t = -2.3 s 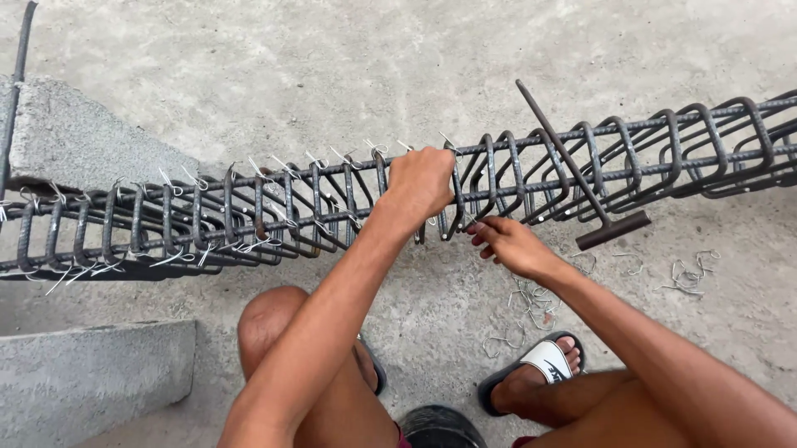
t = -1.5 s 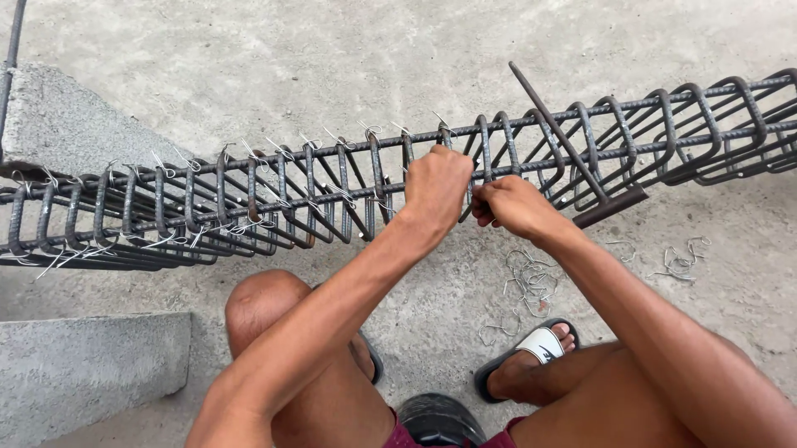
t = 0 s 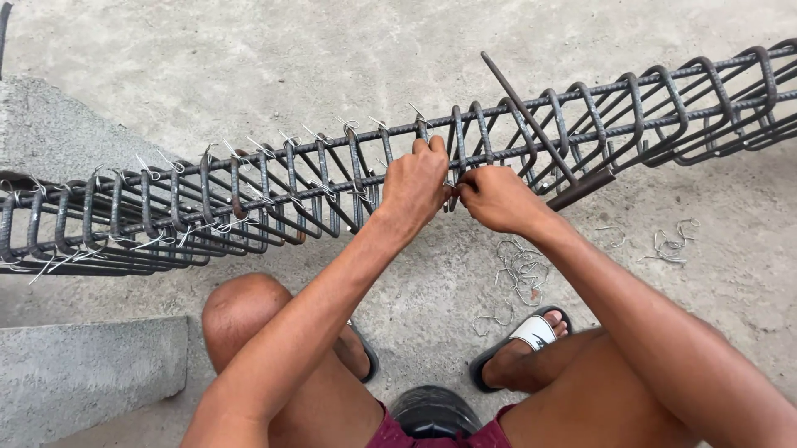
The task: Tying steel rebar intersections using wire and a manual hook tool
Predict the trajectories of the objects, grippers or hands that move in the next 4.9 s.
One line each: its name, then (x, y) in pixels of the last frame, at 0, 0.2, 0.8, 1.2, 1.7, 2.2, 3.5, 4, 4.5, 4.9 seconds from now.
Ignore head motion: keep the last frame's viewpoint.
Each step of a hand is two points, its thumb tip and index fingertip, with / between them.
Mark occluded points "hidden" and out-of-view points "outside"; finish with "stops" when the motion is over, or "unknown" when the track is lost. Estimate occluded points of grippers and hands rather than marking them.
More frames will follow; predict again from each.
T-handled steel hook tool: (538, 129) (538, 129) (538, 129) (530, 133) (539, 133) (531, 264) (450, 309) (451, 291) (448, 292) (443, 298)
left hand: (444, 189)/(431, 152) (445, 190)/(433, 153) (441, 182)/(444, 170) (431, 164)/(445, 142) (439, 171)/(444, 143) (440, 166)/(450, 142) (447, 162)/(445, 148) (452, 166)/(446, 147) (453, 170)/(431, 131) (434, 165)/(426, 139)
right hand: (463, 193)/(463, 205) (460, 195)/(462, 203) (496, 169)/(497, 170) (549, 163)/(560, 145) (551, 176)/(554, 145) (568, 299)/(553, 262) (522, 375)/(463, 313) (456, 341)/(461, 315) (455, 341)/(465, 316) (447, 341)/(449, 318)

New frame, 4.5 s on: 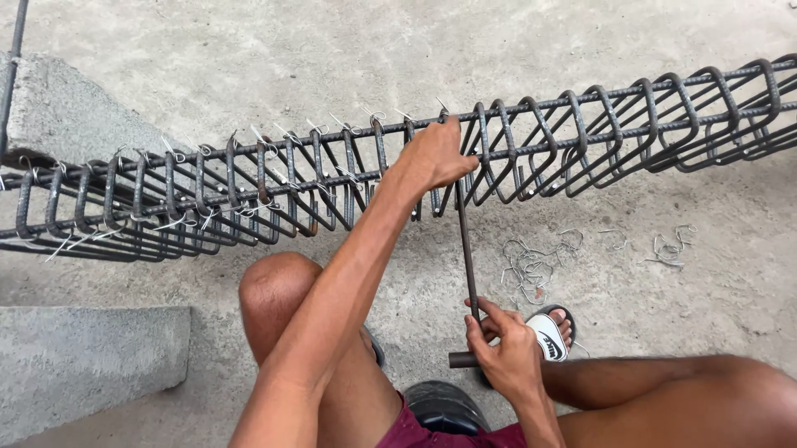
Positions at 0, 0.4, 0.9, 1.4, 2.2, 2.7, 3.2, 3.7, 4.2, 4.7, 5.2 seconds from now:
T-handled steel hook tool: (470, 271) (466, 275) (478, 265) (490, 267) (557, 268) (516, 148) (488, 141) (485, 137) (507, 126) (539, 121) (581, 108)
left hand: (471, 159)/(450, 123) (452, 155)/(444, 130) (450, 143)/(445, 157) (444, 156)/(439, 150) (449, 147)/(429, 135) (457, 195)/(443, 196) (453, 185)/(447, 192) (454, 190)/(448, 196) (461, 191)/(451, 195) (427, 156)/(419, 155) (474, 254)/(452, 242)
right hand: (469, 325)/(478, 301) (463, 324)/(463, 302) (494, 321)/(479, 305) (514, 318)/(498, 301) (590, 309)/(583, 294) (540, 177)/(522, 176) (511, 163)/(497, 166) (514, 159)/(501, 160) (524, 151)/(514, 150) (558, 155)/(559, 148) (602, 149)/(597, 144)

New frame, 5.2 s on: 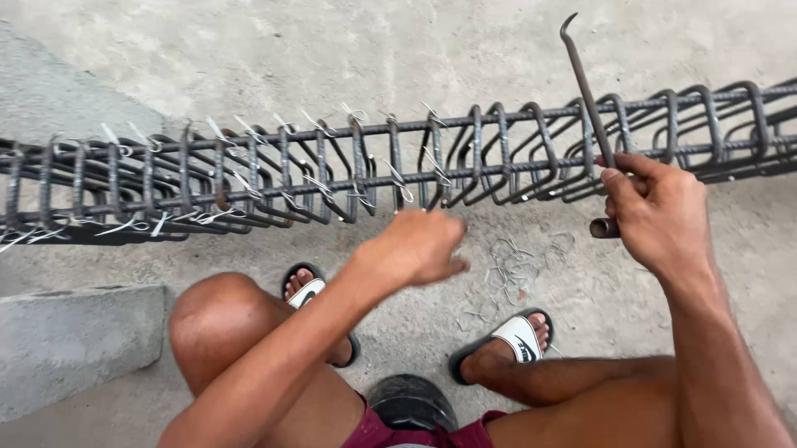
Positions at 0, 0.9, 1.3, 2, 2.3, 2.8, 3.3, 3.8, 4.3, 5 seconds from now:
T-handled steel hook tool: (596, 124) (658, 173) (608, 141) (583, 122) (572, 108) (584, 115) stops
thin silver tie wire: hidden hidden hidden (488, 256) (497, 259) (514, 197) (477, 202) (480, 230) (475, 254) (465, 270)
left hand: (458, 271)/(436, 256) (477, 309)/(477, 306) (472, 319)/(478, 309) (487, 256)/(492, 240) (491, 257)/(487, 236) (474, 188)/(468, 172) (445, 211)/(464, 230) (466, 236)/(455, 278) (464, 257)/(423, 283) (436, 278)/(434, 296)
right hand: (612, 178)/(607, 169) (675, 224)/(669, 213) (615, 192)/(622, 170) (601, 169)/(604, 137) (587, 148)/(598, 127) (556, 198)/(495, 203) (493, 217)/(476, 218) (496, 211)/(522, 267) (486, 249)/(514, 301) (470, 280)/(478, 310)

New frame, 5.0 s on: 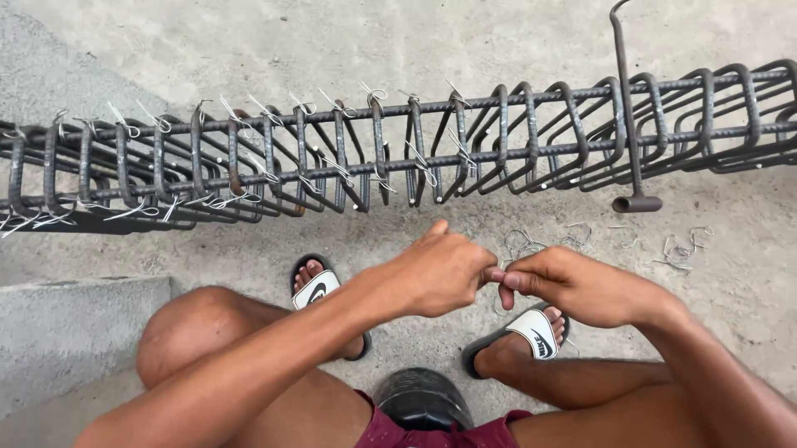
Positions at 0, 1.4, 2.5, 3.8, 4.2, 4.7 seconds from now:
thin silver tie wire: (503, 271) (525, 213) (513, 203) (468, 342) (513, 170) (527, 178)
left hand: (470, 279)/(469, 297) (508, 209)/(492, 232) (496, 226)/(491, 231) (431, 351)/(455, 359) (521, 191)/(533, 191) (543, 168)/(538, 186)
right hand: (508, 282)/(515, 314) (534, 220)/(559, 252) (533, 203)/(536, 206) (482, 377)/(486, 383) (540, 229)/(536, 207) (529, 219)/(539, 235)

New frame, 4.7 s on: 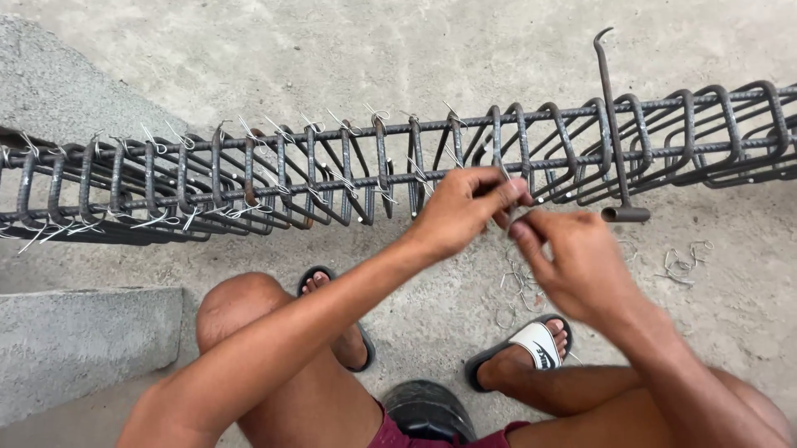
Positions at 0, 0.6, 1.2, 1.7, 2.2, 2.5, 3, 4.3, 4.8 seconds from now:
T-handled steel hook tool: (613, 128) (597, 122) (521, 117) (509, 131) (506, 162) (508, 166) (525, 149) (493, 162) (515, 145)
thin silver tie wire: (511, 193) hidden hidden hidden hidden hidden hidden (485, 217) (481, 213)
left hand: (523, 183)/(521, 199) (493, 239)/(487, 245) (497, 225)/(495, 230) (500, 218)/(501, 225) (497, 221)/(498, 227) (491, 229)/(493, 236) (495, 228)/(496, 235) (489, 220)/(492, 228) (485, 217)/(489, 227)
right hand: (516, 230)/(527, 244) (608, 185)/(622, 157) (539, 184)/(526, 150) (511, 198)/(505, 156) (512, 229)/(509, 189) (510, 233)/(509, 195) (522, 218)/(523, 176) (498, 225)/(492, 187) (515, 203)/(515, 171)

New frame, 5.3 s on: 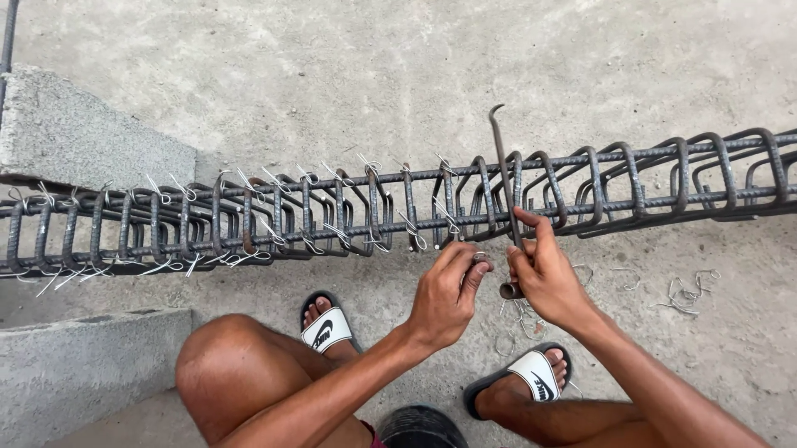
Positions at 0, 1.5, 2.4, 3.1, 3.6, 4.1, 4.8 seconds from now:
T-handled steel hook tool: (509, 203) (541, 190) (609, 146) (610, 150) (606, 164) stops
thin silver tie wire: (482, 256) (495, 265) (492, 274) (496, 267) (472, 226) (478, 235) (468, 260)
left hand: (483, 263)/(487, 272) (490, 278)/(487, 285) (490, 288)/(484, 296) (499, 282)/(504, 288) (491, 234)/(500, 230) (458, 218)/(482, 232) (445, 227)/(463, 258)
right hand: (515, 250)/(516, 213) (545, 244)/(548, 215) (607, 203)/(622, 166) (613, 198)/(629, 170) (487, 271)/(496, 280) (488, 251)/(485, 227) (488, 275)/(484, 272)

